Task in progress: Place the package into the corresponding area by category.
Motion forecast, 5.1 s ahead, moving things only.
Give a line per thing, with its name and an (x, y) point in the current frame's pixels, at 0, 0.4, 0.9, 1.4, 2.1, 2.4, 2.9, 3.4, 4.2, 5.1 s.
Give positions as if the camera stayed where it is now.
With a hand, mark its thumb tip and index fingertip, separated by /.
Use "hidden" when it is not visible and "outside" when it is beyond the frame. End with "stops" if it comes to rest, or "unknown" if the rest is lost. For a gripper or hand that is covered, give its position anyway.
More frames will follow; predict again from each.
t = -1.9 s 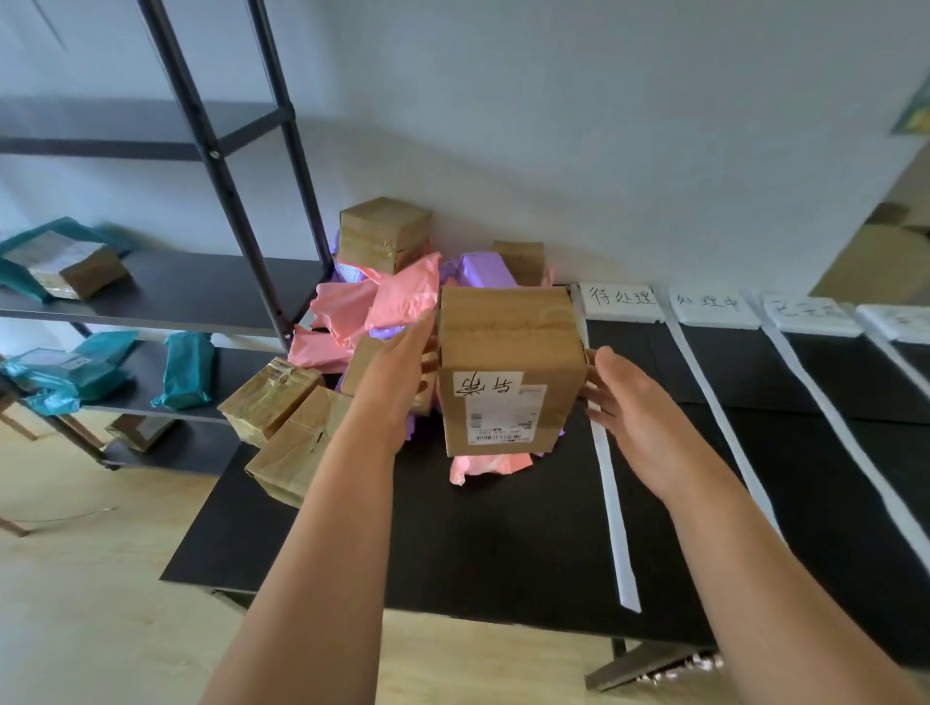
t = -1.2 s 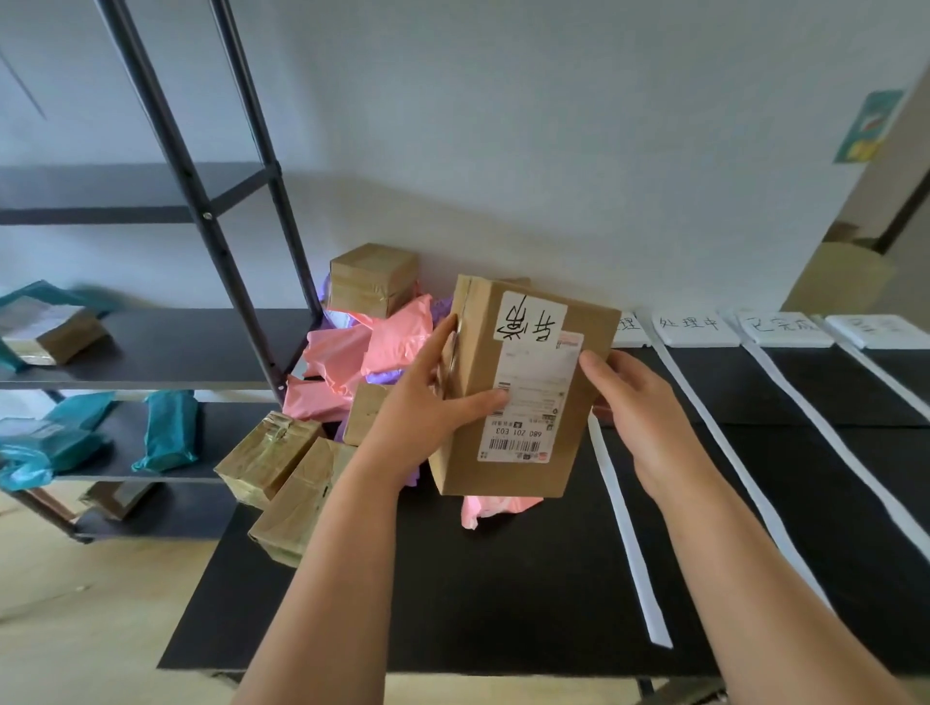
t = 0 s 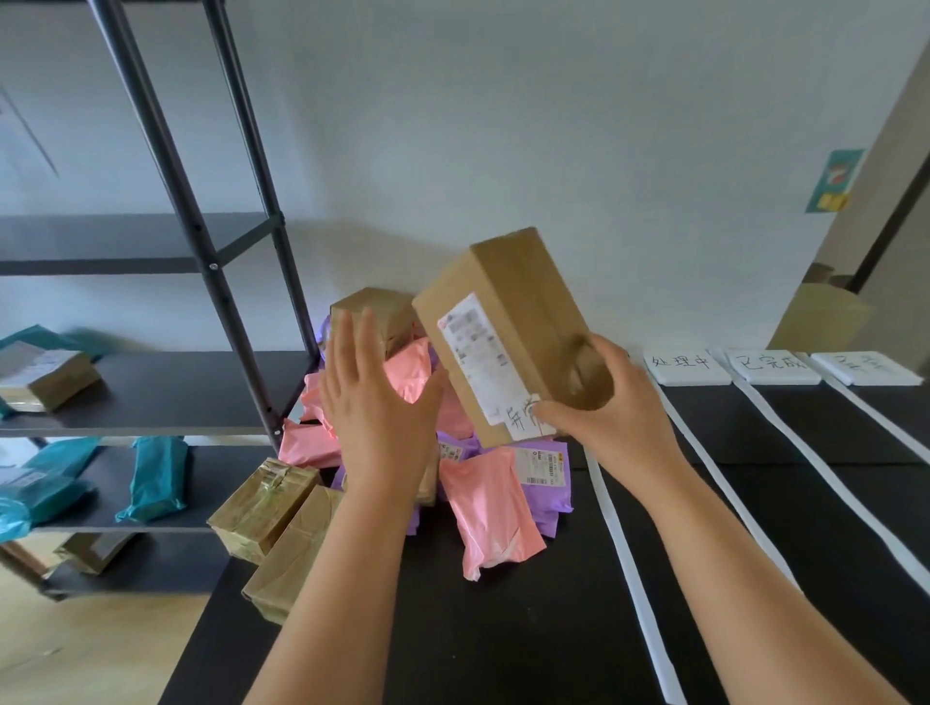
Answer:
large cardboard box with shipping label and handwritten sticker: (511, 337) (509, 321) (507, 318) (558, 378) (807, 497) outside outside outside (901, 419) (884, 393)
left hand: (441, 368)/(370, 312) (464, 378)/(451, 346) (444, 396)/(425, 347) (486, 423)/(493, 405) (824, 537)/(775, 486) outside outside outside outside outside/(911, 382)
right hand: (535, 406)/(577, 333) (547, 384)/(551, 356) (545, 398)/(558, 338) (594, 416)/(603, 390) outside outside outside outside outside outside

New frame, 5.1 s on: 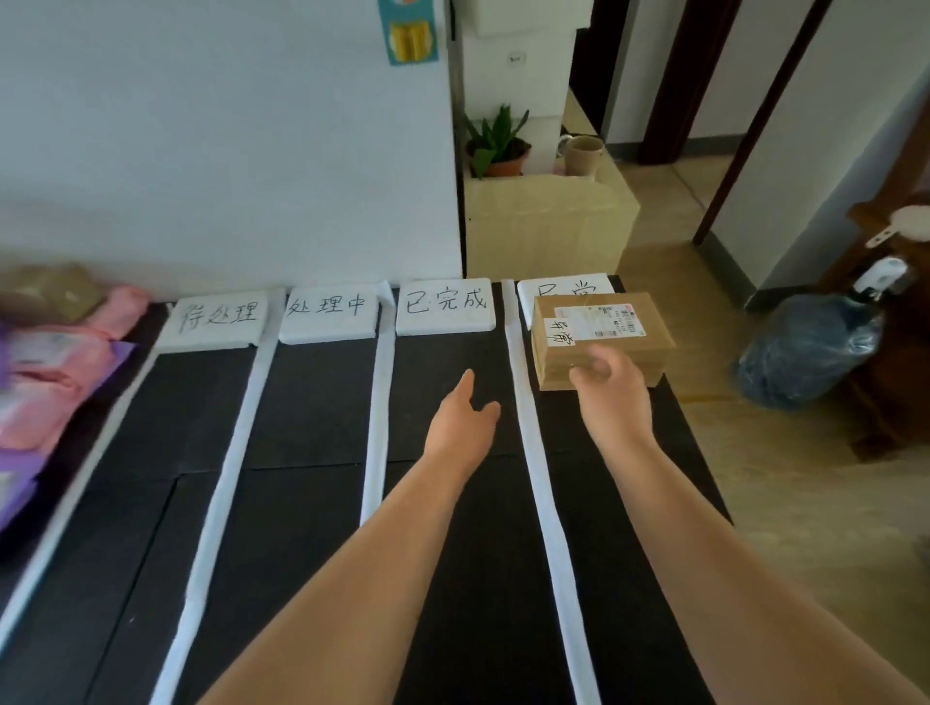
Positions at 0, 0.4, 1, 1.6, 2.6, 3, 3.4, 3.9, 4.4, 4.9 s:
left hand: (491, 402)/(462, 362) (203, 578)/(190, 523) outside outside outside outside outside outside outside outside
right hand: (577, 365)/(587, 342) (304, 536)/(325, 492) outside outside outside outside outside outside outside outside

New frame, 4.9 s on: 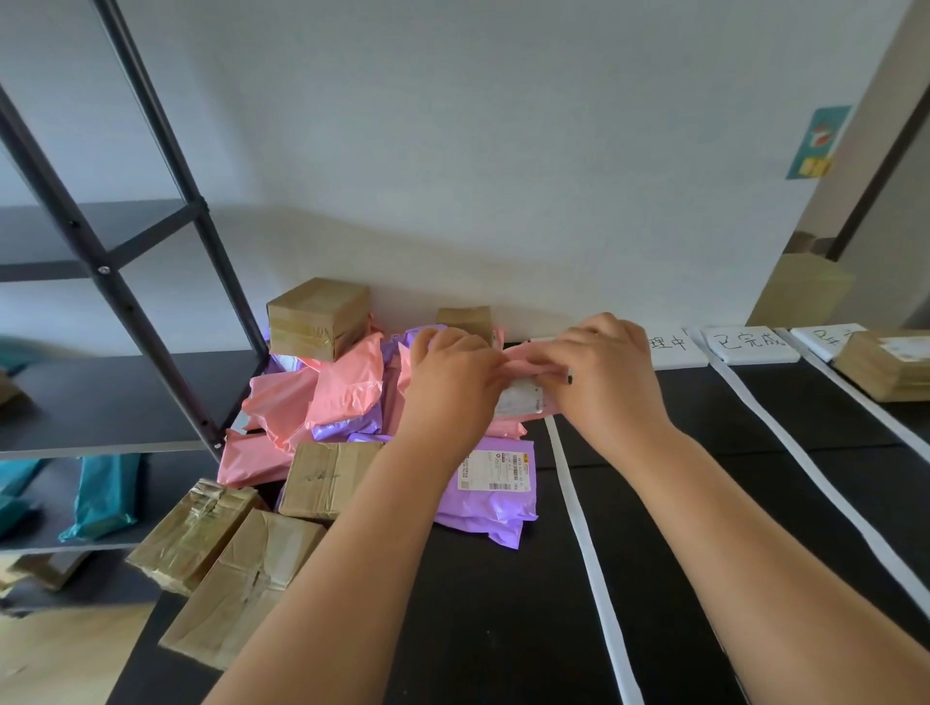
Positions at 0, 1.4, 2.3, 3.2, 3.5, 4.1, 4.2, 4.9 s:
pink mailer bag with shipping label: (523, 384) (523, 351) (534, 379) (578, 352) (596, 380) (666, 435) (669, 436) (614, 403)
left hand: (505, 370)/(505, 366) (475, 358)/(462, 368) (469, 331)/(477, 328) (514, 340)/(515, 343) (552, 379)/(553, 372) (643, 407)/(650, 428) (650, 400)/(656, 404) (594, 414)/(591, 419)
right hand: (537, 366)/(523, 354) (568, 342)/(563, 347) (581, 350)/(575, 347) (660, 326)/(643, 332) (660, 365)/(658, 367) (733, 422)/(731, 405) (735, 419)/(734, 410) (661, 396)/(666, 393)

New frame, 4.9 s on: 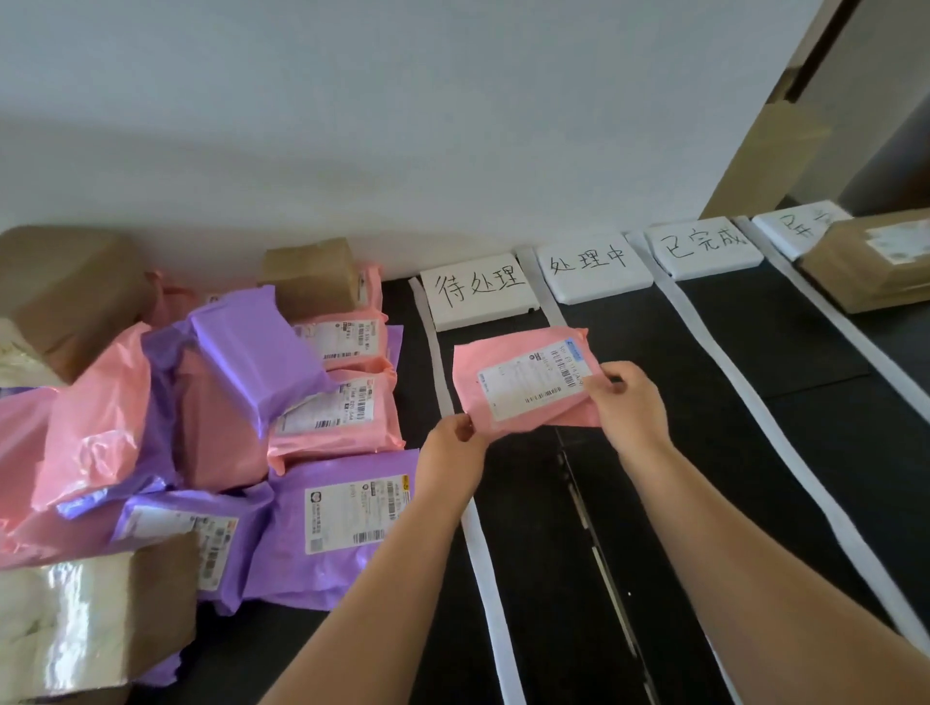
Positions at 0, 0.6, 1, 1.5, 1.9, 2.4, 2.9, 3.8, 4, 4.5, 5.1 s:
pink mailer bag with shipping label: (526, 381) (499, 342) (500, 344) (503, 365) stops
small cardboard box with shipping label and handwritten sticker: (93, 616) (93, 616) (93, 616) (93, 616) (93, 616) (121, 585) (97, 579) outside outside outside outside
left hand: (490, 423)/(488, 424) (469, 373)/(463, 356) (448, 406)/(424, 378) (276, 617)/(268, 569) outside outside outside outside outside unknown
right hand: (588, 375)/(595, 365) (533, 334)/(535, 337) (538, 349)/(546, 325) (413, 496)/(419, 450) (185, 675)/(197, 619) (87, 666)/(135, 602) (50, 659)/(92, 605) outside outside outside unknown

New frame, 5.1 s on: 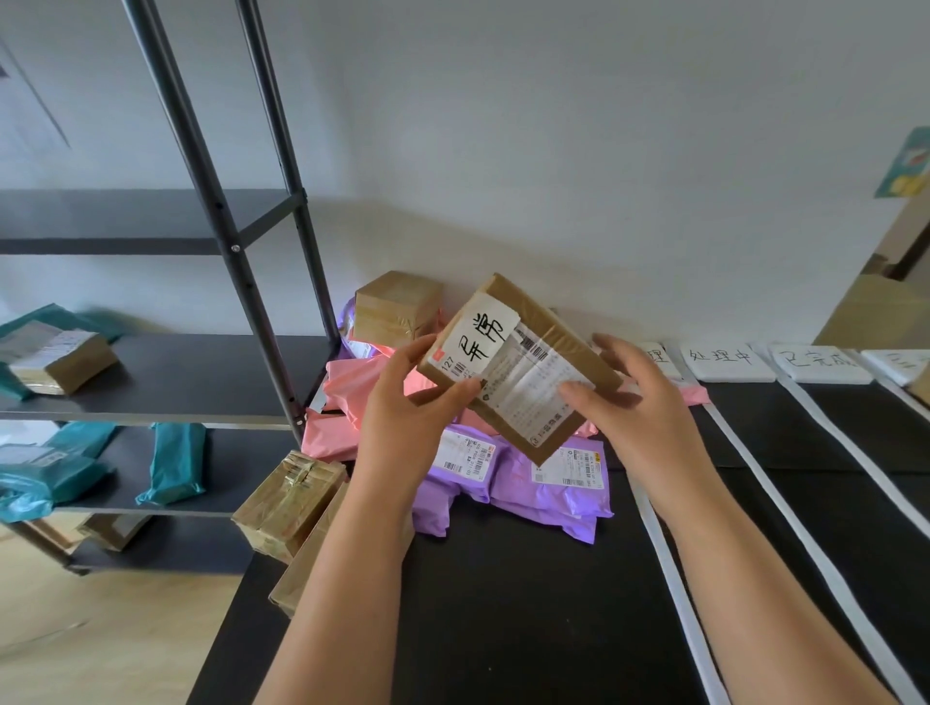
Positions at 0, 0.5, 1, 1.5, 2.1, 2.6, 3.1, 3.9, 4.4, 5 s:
small cardboard box with shipping label and handwritten sticker: (519, 368) (503, 354) (519, 359) (522, 378) (517, 367) (518, 381) (579, 485) outside outside outside
left hand: (476, 378)/(440, 337) (466, 362)/(439, 302) (469, 351)/(461, 340) (491, 343)/(496, 334) (481, 361)/(463, 343) (480, 369)/(459, 329) (553, 452)/(544, 409) outside outside outside
right hand: (557, 385)/(588, 332) (535, 401)/(553, 384) (561, 362)/(569, 361) (593, 327)/(553, 365) (556, 371)/(553, 363) (555, 389)/(567, 347) (614, 458)/(634, 416) outside outside outside

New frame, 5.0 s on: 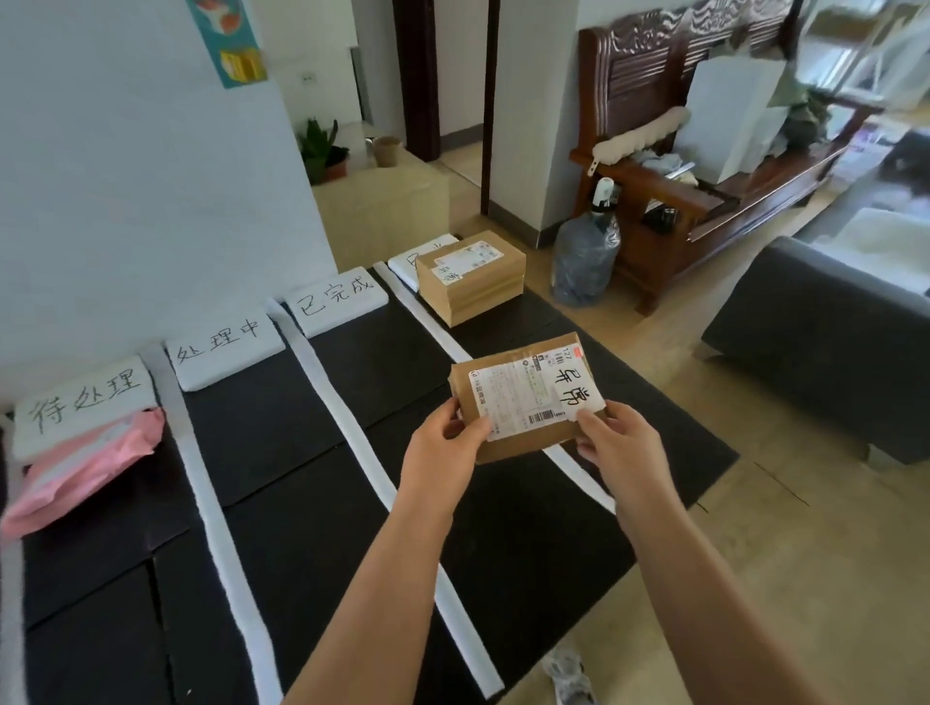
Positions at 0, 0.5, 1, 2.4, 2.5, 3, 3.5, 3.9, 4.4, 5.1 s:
small cardboard box with shipping label and handwritten sticker: (526, 397) (529, 304) (512, 300) hidden hidden hidden hidden hidden hidden hidden
left hand: (488, 416)/(467, 390) (519, 319)/(491, 318) (498, 304)/(479, 310) outside outside unknown
right hand: (579, 408)/(585, 396) (563, 309)/(571, 299) (539, 309)/(545, 292) outside outside outside outside outside outside outside

